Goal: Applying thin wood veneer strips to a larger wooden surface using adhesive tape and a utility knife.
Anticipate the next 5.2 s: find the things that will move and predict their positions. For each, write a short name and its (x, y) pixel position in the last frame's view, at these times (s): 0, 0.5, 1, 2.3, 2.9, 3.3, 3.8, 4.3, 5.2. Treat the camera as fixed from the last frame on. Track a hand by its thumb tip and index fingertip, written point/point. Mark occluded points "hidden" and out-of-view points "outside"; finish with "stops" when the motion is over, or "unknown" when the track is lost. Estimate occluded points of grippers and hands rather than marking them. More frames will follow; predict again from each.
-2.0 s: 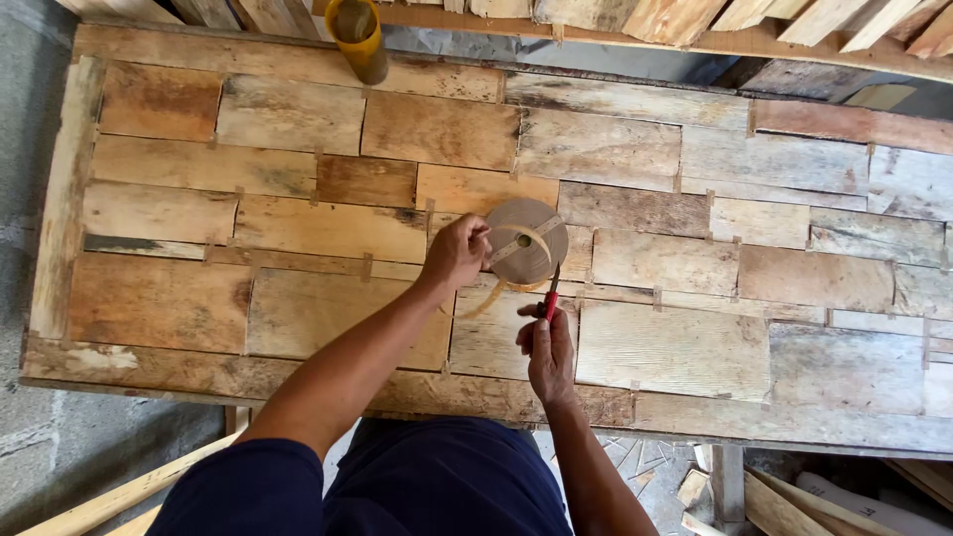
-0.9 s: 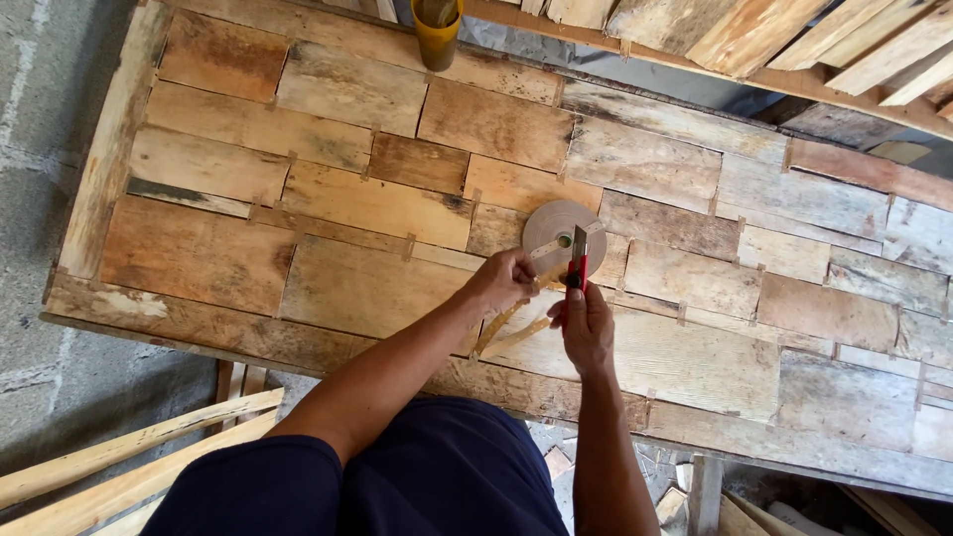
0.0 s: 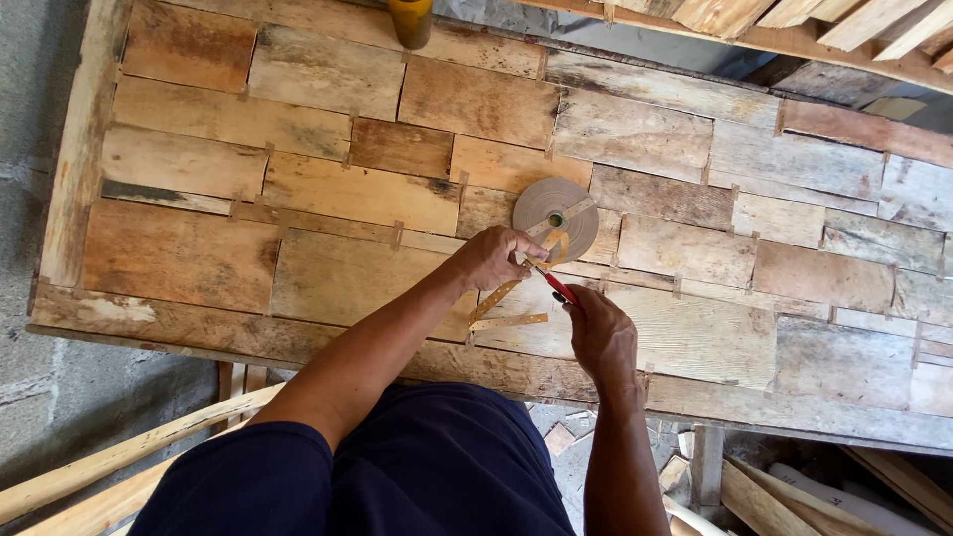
roll of brown paper tape: (555, 220) (555, 220) (557, 219) (694, 171) (686, 175) (665, 183) stops
red utility knife: (557, 286) (551, 290) (556, 249) (659, 179) (642, 187) (615, 201) (610, 221) stops
strip of perforated brown tape: (484, 310) (480, 319) (455, 311) (465, 305) (456, 296) (443, 249) (408, 188) (386, 150) outside
left hand: (530, 279)/(546, 258) (530, 274)/(553, 241) (437, 248)/(420, 206) (406, 266)/(399, 246) (400, 249)/(393, 239) (388, 203)/(382, 196) (384, 162)/(378, 145) (331, 110)/(326, 93) outside/(399, 29)
right hand: (567, 303)/(568, 290) (562, 307)/(563, 297) (539, 268)/(572, 240) (647, 195)/(691, 168) (631, 199)/(660, 177) (600, 215)/(625, 202) (431, 213)/(422, 199) (438, 193)/(436, 196) (430, 6)/(443, 3)

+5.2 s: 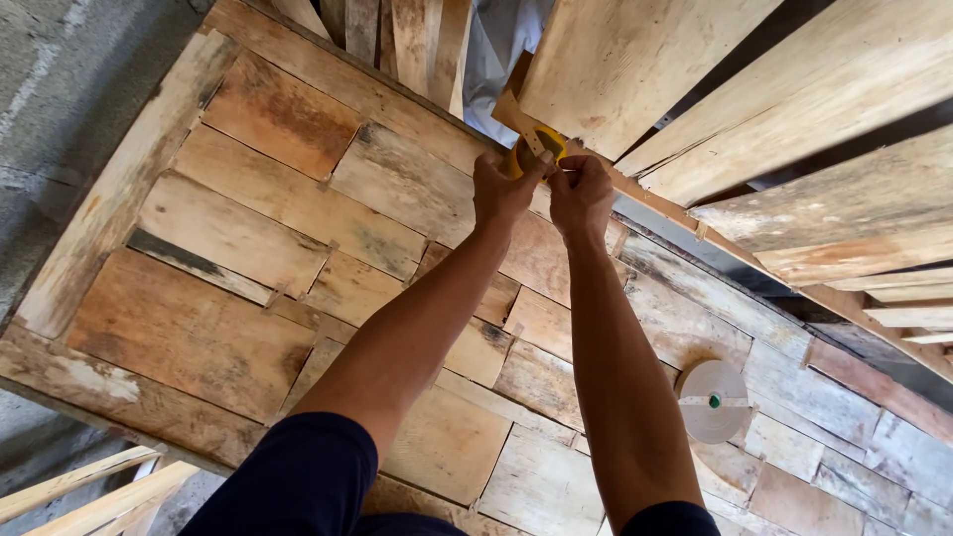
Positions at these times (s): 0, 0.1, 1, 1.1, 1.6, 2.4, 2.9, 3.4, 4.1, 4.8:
strip of perforated brown tape: (526, 131) (522, 131) (584, 168) (588, 152) (519, 146) (475, 136) (474, 140) (411, 110) (494, 118) (515, 138)
left hand: (548, 155)/(504, 161) (550, 154)/(503, 163) (538, 147)/(490, 151) (525, 147)/(485, 154) (483, 107)/(506, 113) (500, 134)/(497, 141) (454, 118)/(456, 129) (348, 71)/(347, 75) (512, 124)/(515, 116) (508, 132)/(462, 62)
right hand: (554, 168)/(566, 167) (550, 168)/(566, 164) (609, 183)/(634, 174) (607, 155)/(635, 145) (554, 169)/(568, 153) (506, 194)/(514, 140) (506, 202)/(517, 145) (508, 201)/(521, 143) (525, 163)/(539, 107) (536, 158)/(562, 142)

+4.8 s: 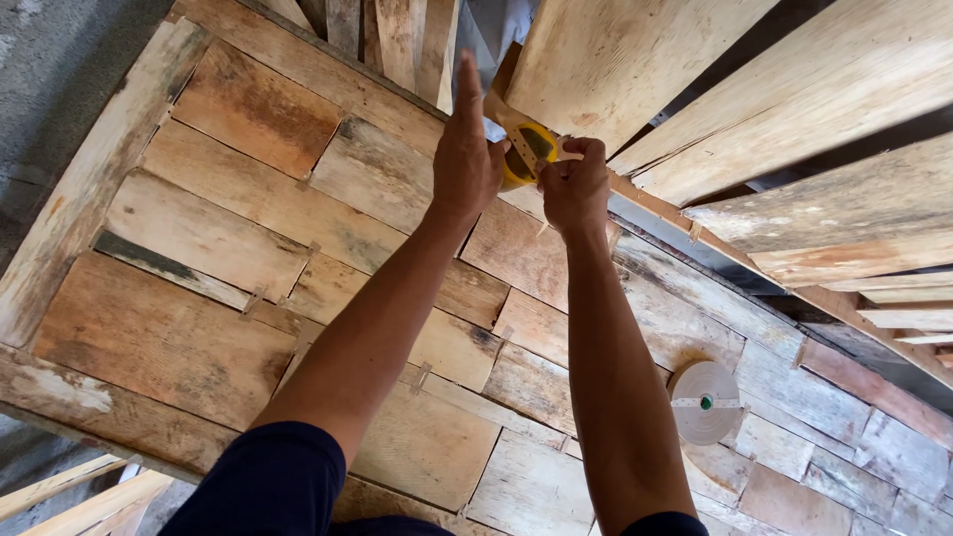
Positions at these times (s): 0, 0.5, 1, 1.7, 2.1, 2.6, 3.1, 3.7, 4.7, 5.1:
strip of perforated brown tape: (520, 141) (507, 128) (567, 213) (551, 189) (556, 190) (523, 159) (505, 146) (441, 93) (290, 385) (276, 427)
left hand: (511, 135)/(468, 62) (536, 150)/(457, 140) (520, 139)/(452, 132) (518, 166)/(519, 167) (532, 166)/(534, 167) (500, 141)/(503, 148) (500, 135)/(500, 139) (399, 59)/(399, 59) (360, 425)/(342, 437) (371, 470)/(351, 482)
right hand: (540, 163)/(567, 147) (543, 167)/(571, 152) (602, 234)/(632, 212) (607, 217)/(612, 191) (610, 214)/(607, 188) (538, 210)/(558, 150) (501, 205)/(529, 143) (528, 209)/(536, 142) (406, 394)/(417, 342) (391, 450)/(408, 400)

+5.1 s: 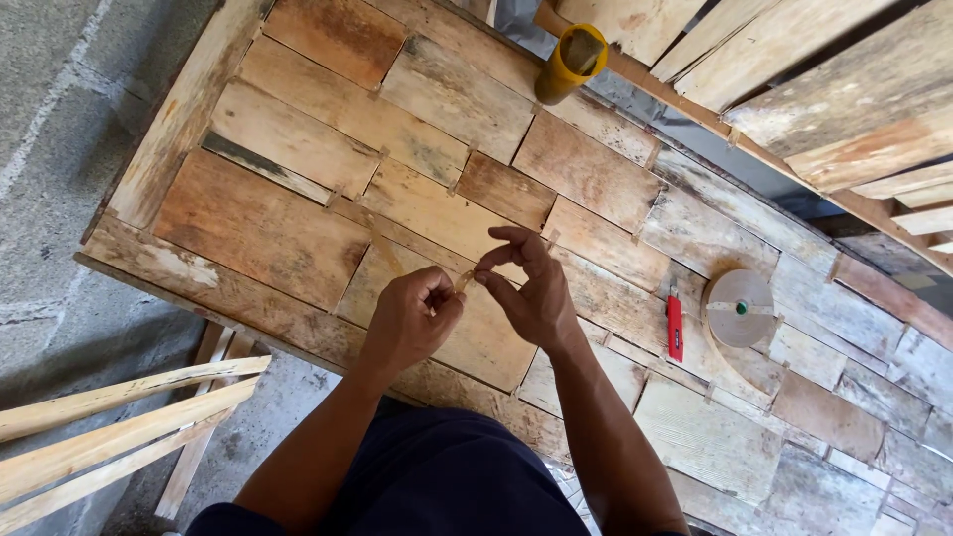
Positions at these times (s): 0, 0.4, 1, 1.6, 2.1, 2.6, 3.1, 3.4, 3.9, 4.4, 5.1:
strip of perforated brown tape: (387, 252) (398, 269) (504, 231) (507, 178) (506, 181) (505, 177) (504, 175) (504, 174) (505, 171) (497, 200) (497, 203)
left hand: (462, 296)/(445, 305) (423, 274)/(432, 303) (500, 238)/(499, 238) (503, 182)/(500, 194) (495, 173)/(486, 189) (501, 176)/(489, 183) (502, 176)/(494, 182) (499, 176)/(490, 186) (503, 167)/(489, 182) (501, 176)/(492, 194) (506, 174)/(498, 197)
right hand: (480, 277)/(495, 232) (452, 335)/(463, 320) (526, 217)/(544, 187) (517, 166)/(526, 138) (515, 166)/(522, 138) (512, 166)/(520, 136) (510, 166)/(525, 128) (520, 159)/(536, 137) (506, 167)/(536, 137) (506, 174)/(532, 140) (505, 174)/(533, 145)

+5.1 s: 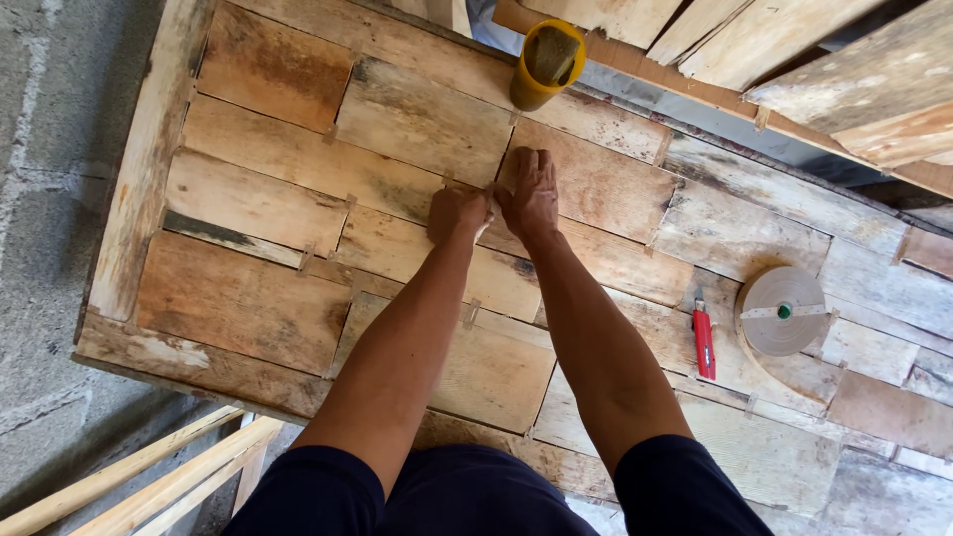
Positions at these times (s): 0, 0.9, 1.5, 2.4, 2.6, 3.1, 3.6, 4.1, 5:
red utility knife: (703, 339) (694, 333) (614, 282) (524, 200) (523, 197) (519, 196) (521, 199) (549, 214) (624, 354)
strip of perforated brown tape: (485, 222) (464, 234) (464, 234) (467, 237) (466, 238) (469, 239) (468, 239) (464, 236) (97, 380)
left hand: (491, 188)/(486, 215) (478, 196)/(475, 196) (475, 196)/(475, 199) (478, 199)/(477, 198) (475, 199)/(476, 198) (480, 194)/(481, 198) (477, 194)/(478, 197) (471, 190)/(474, 190) (5, 408)/(6, 401)
right hand: (491, 188)/(519, 151) (677, 345)/(704, 330) (617, 298)/(618, 278) (531, 210)/(531, 191) (531, 210)/(531, 188) (529, 206)/(525, 190) (529, 206)/(526, 192) (550, 221)/(555, 211) (489, 291)/(530, 244)

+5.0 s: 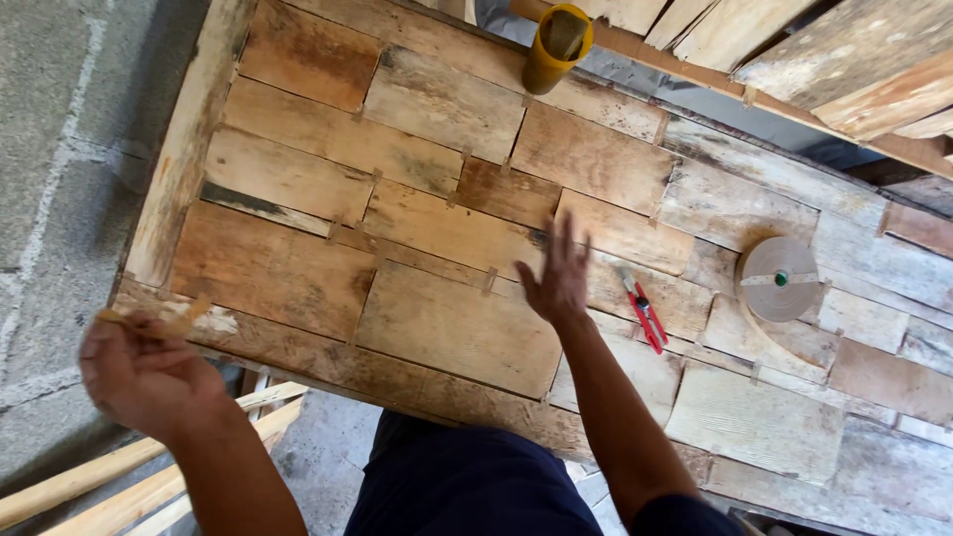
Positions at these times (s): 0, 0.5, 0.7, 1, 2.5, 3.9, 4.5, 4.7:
strip of perforated brown tape: (176, 322) (249, 356) (253, 347) (259, 337) (450, 349) (551, 260) (544, 259) (543, 263)
left hand: (101, 337)/(101, 332) (191, 356)/(191, 352) (199, 343)/(197, 339) (205, 335)/(203, 330) (533, 367)/(534, 360) (553, 254)/(549, 263) (540, 243)/(523, 255) (547, 242)/(525, 255)
right hand: (514, 261)/(550, 214) (461, 219)/(487, 170) (472, 214)/(506, 167) (469, 204)/(507, 162) (545, 369)/(561, 343) (556, 236)/(564, 213) (547, 225)/(552, 203) (546, 223)/(554, 201)

